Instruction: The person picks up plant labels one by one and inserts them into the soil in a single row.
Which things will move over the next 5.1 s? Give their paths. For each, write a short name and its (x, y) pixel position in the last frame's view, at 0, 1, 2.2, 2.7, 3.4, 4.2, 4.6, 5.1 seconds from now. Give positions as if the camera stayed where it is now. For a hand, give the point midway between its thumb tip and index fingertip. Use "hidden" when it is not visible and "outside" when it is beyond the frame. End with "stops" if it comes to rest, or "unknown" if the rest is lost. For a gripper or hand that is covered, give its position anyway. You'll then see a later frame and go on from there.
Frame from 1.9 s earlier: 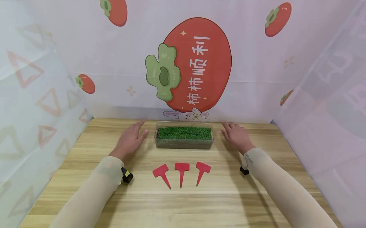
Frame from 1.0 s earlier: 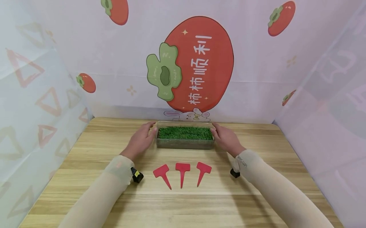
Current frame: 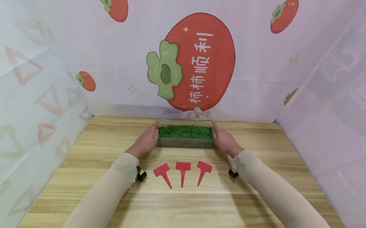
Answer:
clear rectangular planter with green grass: (186, 134) (185, 138) (185, 142) stops
right hand: (211, 126) (211, 128) (211, 131) (211, 132) (205, 138) (197, 169) stops

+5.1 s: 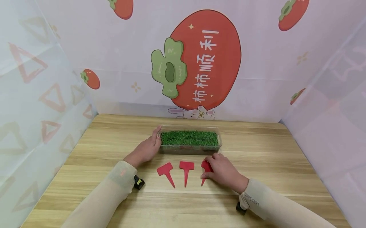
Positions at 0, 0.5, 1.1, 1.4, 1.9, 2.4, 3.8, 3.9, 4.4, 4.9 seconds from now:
red T-shaped plant label: (206, 170) (205, 169) (205, 170) (205, 169) (206, 171) (207, 168) (209, 135) stops
right hand: (200, 170) (200, 170) (198, 168) (199, 168) (201, 166) (204, 163) (206, 134) stops

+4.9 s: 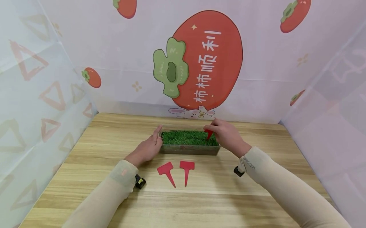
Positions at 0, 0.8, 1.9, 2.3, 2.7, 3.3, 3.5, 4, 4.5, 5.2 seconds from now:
right hand: (206, 131) (203, 133) (203, 133) (207, 131) (201, 135) (191, 148) (188, 154) (181, 166) (179, 170) (177, 173)

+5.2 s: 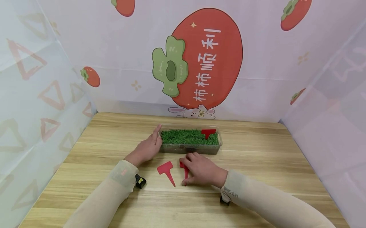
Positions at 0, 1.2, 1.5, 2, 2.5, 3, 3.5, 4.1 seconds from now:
red T-shaped plant label: (186, 168) (186, 168) (187, 168) (189, 168) (191, 167) (191, 160) (192, 146) (193, 135)
right hand: (177, 173) (177, 171) (180, 169) (183, 165) (186, 163) (188, 158) (190, 143) (192, 132)

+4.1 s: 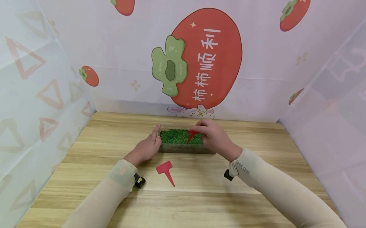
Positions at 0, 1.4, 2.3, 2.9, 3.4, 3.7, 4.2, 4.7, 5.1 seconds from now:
right hand: (191, 132) (190, 131) (186, 132) (188, 130) (191, 132) (182, 144) (171, 157) (164, 172) (162, 179)

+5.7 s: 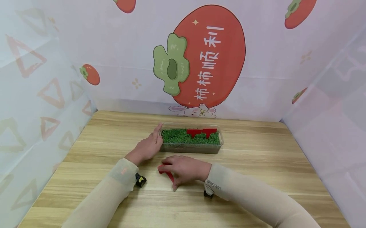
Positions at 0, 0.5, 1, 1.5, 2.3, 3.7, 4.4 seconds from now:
red T-shaped plant label: (168, 173) (169, 174) (170, 174) (172, 169) (177, 164) (176, 128) (172, 133)
right hand: (162, 181) (163, 182) (163, 179) (164, 173) (171, 159) (171, 126) (166, 130)

